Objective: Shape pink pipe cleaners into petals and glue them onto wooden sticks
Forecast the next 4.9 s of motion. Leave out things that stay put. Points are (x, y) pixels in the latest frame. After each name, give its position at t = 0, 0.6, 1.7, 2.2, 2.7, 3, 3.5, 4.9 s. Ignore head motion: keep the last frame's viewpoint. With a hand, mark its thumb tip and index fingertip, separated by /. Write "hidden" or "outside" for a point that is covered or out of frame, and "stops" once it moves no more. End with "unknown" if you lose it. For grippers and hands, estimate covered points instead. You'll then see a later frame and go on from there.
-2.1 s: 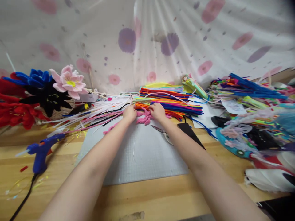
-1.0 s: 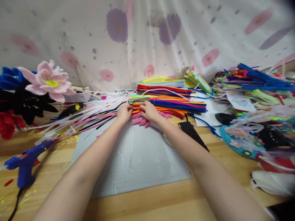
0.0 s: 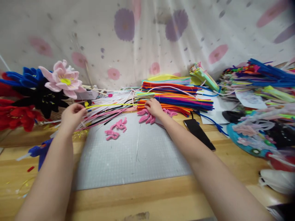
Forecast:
yellow pipe cleaner: hidden (109, 116) (155, 103) (175, 100) hidden hidden hidden hidden
right hand: (145, 106)/(145, 106) (143, 106)/(142, 107) (148, 103)/(146, 102) (154, 104)/(152, 104) (172, 102)/(171, 101) (171, 104)/(170, 104) (163, 104)/(161, 100) (159, 103)/(158, 104)

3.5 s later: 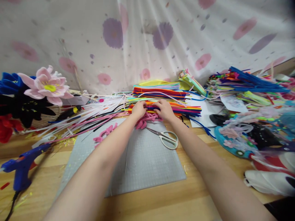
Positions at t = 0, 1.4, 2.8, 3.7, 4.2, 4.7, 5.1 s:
mint green pipe cleaner: hidden hidden (136, 102) (104, 109) (85, 127) (114, 115) (144, 101)
left hand: (146, 108)/(147, 107) (146, 111)/(146, 110) (133, 105)/(132, 104) (70, 117)/(69, 119) (65, 137)/(62, 139) (92, 123)/(91, 125) (107, 116)/(108, 118)
right hand: (154, 109)/(152, 106) (150, 109)/(149, 109) (141, 103)/(141, 103) (143, 102)/(141, 101) (111, 124)/(107, 111) (142, 106)/(143, 106) (156, 100)/(156, 100)

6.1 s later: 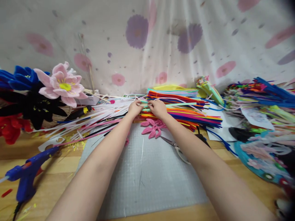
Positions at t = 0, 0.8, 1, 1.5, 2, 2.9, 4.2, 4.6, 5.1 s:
pale peach pipe cleaner: hidden (140, 105) (137, 106) (101, 120) (115, 140) (142, 165) (140, 183) (140, 184) (142, 182)
pale peach pipe cleaner: hidden (140, 106) (137, 107) (101, 122) (115, 142) (144, 167) (143, 184) (142, 184) (145, 196)
thin metal wire: (142, 160) (142, 160) (142, 160) (142, 160) hidden hidden (131, 176) (129, 172) (128, 172)
left hand: (143, 107)/(142, 103) (136, 104)/(136, 105) (123, 106)/(123, 108) (62, 138)/(62, 134) (95, 149)/(91, 142) (120, 155)/(122, 148) (136, 164)/(139, 162) (130, 157)/(133, 158) (127, 153)/(128, 154)
right hand: (149, 105)/(148, 104) (149, 105)/(149, 106) (150, 105)/(149, 105) (142, 101)/(138, 97) (136, 139)/(137, 136) (142, 151)/(142, 155) (141, 147)/(143, 148) (141, 145)/(143, 147) (140, 156)/(141, 159)

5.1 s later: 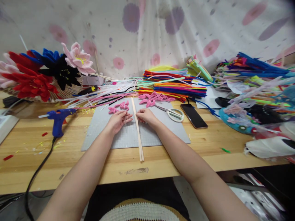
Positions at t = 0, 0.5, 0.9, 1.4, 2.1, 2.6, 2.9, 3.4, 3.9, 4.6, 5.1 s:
blue hot glue gun: (59, 118) (59, 118) (59, 118) (59, 118) (59, 118) (58, 117) (48, 118) (56, 93) (131, 102) (165, 98) (160, 102)
pale peach pipe cleaner: (138, 130) (135, 131) (129, 136) (123, 142) stops
pale peach pipe cleaner: (139, 131) (138, 141) (136, 143) stops
thin metal wire: (127, 120) (126, 121) (126, 123) (122, 123) (121, 129) stops
pink pipe cleaner: hidden hidden hidden hidden hidden hidden hidden hidden (103, 96) (79, 63) (105, 96)
left hand: (126, 113)/(127, 112) (126, 111)/(125, 111) (128, 112)/(129, 112) (127, 113)/(127, 113) (107, 107)/(107, 108) (70, 122)/(50, 123) (62, 124)/(52, 126) (77, 104)/(65, 106) (111, 109)/(104, 100) (76, 76)/(74, 76) (114, 102)/(114, 95)
right hand: (137, 116)/(138, 118) (134, 117)/(136, 118) (128, 122)/(130, 124) (148, 105)/(150, 107) (137, 120)/(136, 118) (136, 118)/(135, 117) (136, 118)/(135, 117) (123, 118)/(123, 117) (124, 107)/(119, 105) (159, 102)/(156, 105) (155, 106)/(152, 107)

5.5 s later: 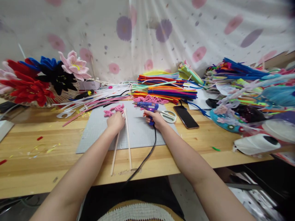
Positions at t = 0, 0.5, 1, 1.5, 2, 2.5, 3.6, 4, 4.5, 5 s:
blue hot glue gun: (148, 108) (147, 106) (146, 107) (146, 108) (143, 112) stops
pale peach pipe cleaner: (117, 143) (103, 144) (107, 143) (117, 152) stops
left hand: (125, 118)/(122, 117) (119, 116)/(117, 115) (120, 115)/(120, 116) (119, 118)/(118, 118) (124, 120)/(123, 121) stops
right hand: (144, 110)/(145, 113) (143, 109)/(144, 111) (142, 110)/(143, 112) (141, 110)/(142, 113) (139, 116)/(143, 119) stops

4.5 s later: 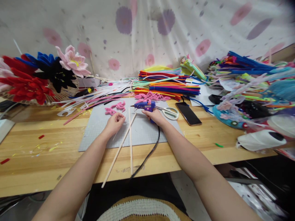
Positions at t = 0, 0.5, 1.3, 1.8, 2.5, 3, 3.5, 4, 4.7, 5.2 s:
blue hot glue gun: (147, 107) (145, 108) (150, 107) (149, 106) (152, 109) stops
pale peach pipe cleaner: (119, 150) (119, 150) (119, 150) (119, 150) (121, 145) (111, 142) (110, 144) stops
left hand: (126, 118)/(124, 119) (125, 118)/(124, 118) (122, 114)/(120, 115) (121, 114)/(120, 115) (123, 116)/(119, 116) (124, 117)/(121, 117) stops
right hand: (142, 111)/(147, 114) (141, 112)/(146, 116) (148, 112)/(149, 110) (143, 118)/(147, 119) (131, 109)/(132, 110) (129, 110)/(132, 111) (127, 111)/(130, 111) (127, 111)/(130, 110) (126, 112)/(129, 111) (127, 113)/(129, 111)

